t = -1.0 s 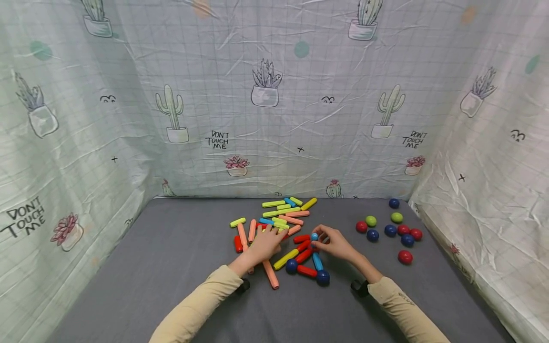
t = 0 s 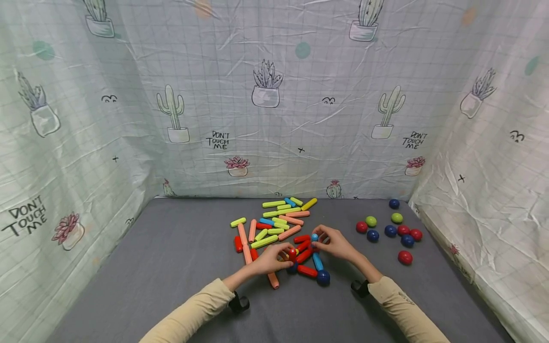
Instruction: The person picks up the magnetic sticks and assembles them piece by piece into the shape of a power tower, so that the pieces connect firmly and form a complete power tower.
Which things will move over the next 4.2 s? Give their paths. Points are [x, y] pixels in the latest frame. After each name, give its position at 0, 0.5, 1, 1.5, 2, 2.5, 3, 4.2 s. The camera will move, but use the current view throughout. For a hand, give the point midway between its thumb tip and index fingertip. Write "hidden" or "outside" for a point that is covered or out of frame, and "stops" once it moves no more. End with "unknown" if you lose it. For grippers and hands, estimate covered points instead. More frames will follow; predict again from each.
triangular magnetic stick-and-ball base: [310, 265] [305, 264] [293, 265] [293, 265] [292, 265] [295, 266] [299, 264] [306, 263]
short red magnetic stick: [293, 255] [287, 253] [277, 246] [277, 246] [277, 245] [279, 246] [281, 248] [288, 253]
short red magnetic stick: [302, 239] [302, 239] [302, 239] [302, 239] [302, 239] [305, 236] [312, 219] [320, 269]
left hand: [293, 260] [287, 263] [278, 249] [278, 251] [277, 251] [279, 250] [285, 249] [289, 257]
right hand: [311, 241] [310, 242] [307, 251] [307, 238] [296, 238] [300, 237] [309, 218] [318, 269]

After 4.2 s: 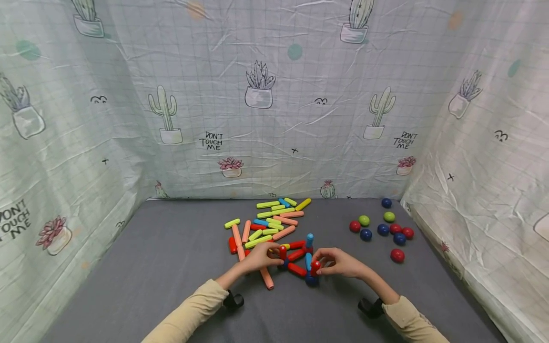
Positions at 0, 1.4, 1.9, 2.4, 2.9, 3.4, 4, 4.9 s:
red magnetic ball: [354, 226] [353, 227] [354, 227] [332, 223] [311, 230] stops
right hand: [313, 269] [349, 226] [353, 228] [329, 225] [308, 233] [311, 226] [359, 227] [361, 232]

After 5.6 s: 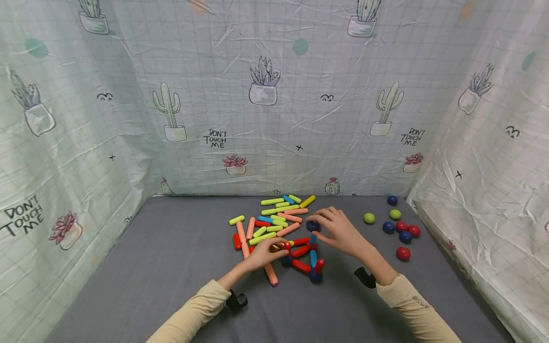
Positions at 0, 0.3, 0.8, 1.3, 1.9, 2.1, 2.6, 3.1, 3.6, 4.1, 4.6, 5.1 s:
dark blue magnetic ball: [312, 225] [291, 238] stops
lime green magnetic ball: [369, 218] [369, 218] [369, 218] [368, 219] [368, 219] [368, 220] [349, 215] [326, 256] stops
long salmon magnetic stick: [270, 272] [270, 272] [270, 272] [270, 272] [270, 272] [270, 272] [270, 272] [270, 272] [271, 273] [280, 271] [298, 258] [303, 261]
left hand: [287, 250] [288, 250] [289, 251] [289, 252] [288, 253] [289, 252] [290, 247] [287, 247] [272, 264] [279, 276] [302, 265] [306, 262]
right hand: [309, 229] [288, 241] [319, 220] [357, 212] [365, 221] [366, 220] [349, 219] [325, 260] stops

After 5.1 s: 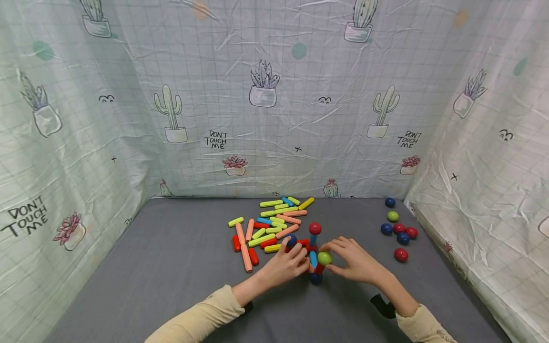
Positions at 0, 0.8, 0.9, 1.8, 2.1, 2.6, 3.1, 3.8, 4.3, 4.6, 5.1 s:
triangular magnetic stick-and-ball base: [306, 263] [306, 263] [306, 263] [303, 262] [304, 262] [302, 267] [287, 271] stops
short red magnetic stick: [288, 251] [288, 251] [288, 251] [288, 251] [289, 249] [287, 247] [270, 251] hidden hidden hidden hidden
short red magnetic stick: [319, 270] [319, 270] [319, 270] [319, 270] [318, 269] [304, 278] [286, 283] stops
red magnetic ball: [315, 229] [315, 229] [315, 229] [314, 228] [319, 229] [321, 240] [303, 244] stops
dark blue magnetic ball: [291, 241] [291, 241] [291, 241] [291, 241] [291, 236] [290, 236] [272, 240] stops
lime green magnetic ball: [324, 258] [323, 257] [323, 257] [324, 258] [323, 259] [307, 268] [287, 272] [277, 264] stops
long salmon magnetic stick: [302, 260] [303, 258] [303, 258] [301, 257] [302, 256] [294, 258] [277, 262] stops
long yellow magnetic stick: [274, 248] [274, 248] [274, 248] [274, 248] [274, 248] [274, 248] [274, 248] [280, 244] [284, 238] [290, 237] [287, 211]
left hand: [305, 261] [300, 244] [299, 243] [299, 269] [297, 266] [285, 267] [266, 260] [256, 237] [259, 231] stops
right hand: [322, 262] [321, 262] [321, 262] [316, 242] [319, 244] [321, 254] [304, 253] [282, 245] [288, 236] [293, 231] [295, 216]

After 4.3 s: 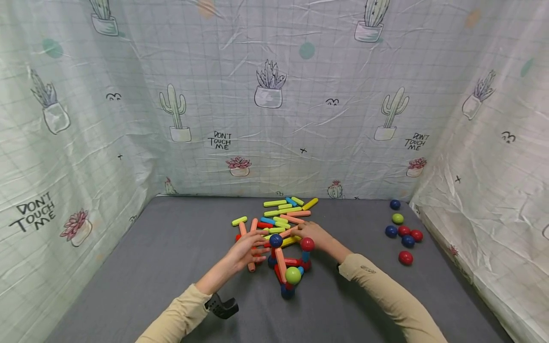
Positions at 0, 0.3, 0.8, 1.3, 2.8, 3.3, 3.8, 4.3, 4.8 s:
red magnetic ball: [307, 245] [307, 245] [307, 245] [307, 245] [319, 247] [316, 246] [312, 245] [303, 244] [304, 245]
long yellow magnetic stick: [288, 241] [294, 240] [293, 215] [291, 233] [286, 252] stops
left hand: [264, 234] [265, 233] [264, 233] [269, 233] [281, 243] [282, 244] [284, 243] [274, 232] [285, 265]
right hand: [292, 238] [297, 232] [300, 219] [296, 233] [315, 246] [312, 245] [308, 243] [298, 245] [309, 233]

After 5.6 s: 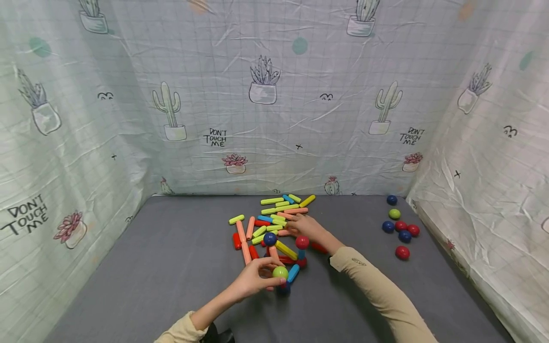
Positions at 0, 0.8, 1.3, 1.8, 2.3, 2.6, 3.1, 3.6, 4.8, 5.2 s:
triangular magnetic stick-and-ball base: [286, 269] [286, 269] [286, 269] [286, 269] [286, 269] [286, 269] [285, 269] [293, 262] [298, 259] [298, 259]
short red magnetic stick: hidden hidden hidden hidden [285, 280] [284, 280] [285, 280] [281, 264] [284, 255] [284, 255]
red magnetic ball: [302, 242] [302, 242] [302, 242] [302, 242] [302, 242] [302, 242] [304, 241] [314, 246] stops
dark blue magnetic ball: [269, 238] [269, 238] [269, 238] [269, 238] [269, 238] [269, 238] [269, 238] [290, 226] [302, 222] hidden
lime green magnetic ball: [280, 273] [281, 274] [281, 274] [282, 275] [287, 267] [287, 267] [286, 267] [282, 252] [284, 243] [284, 243]
long salmon magnetic stick: [274, 255] [274, 255] [274, 255] [274, 255] [274, 255] [274, 255] [275, 263] [286, 241] [294, 239] [294, 239]
long yellow magnetic stick: [286, 250] [286, 250] [286, 250] [286, 250] [286, 250] [286, 250] [285, 251] [300, 245] [307, 244] [307, 244]
long salmon magnetic stick: [287, 232] [303, 212] [289, 252] [291, 262] [297, 260] [296, 262] [297, 262] [297, 258] stops
short red magnetic stick: [319, 248] [319, 248] [319, 248] [319, 248] [319, 248] [319, 248] hidden hidden [305, 215] [291, 231]
left hand: [284, 275] [280, 270] [280, 270] [281, 269] [286, 265] [278, 262] [272, 276] [268, 258] [278, 234] [283, 236]
right hand: [287, 233] [299, 218] [287, 258] [288, 267] [288, 265] [295, 249] [302, 256] [315, 257] [302, 220] [288, 232]

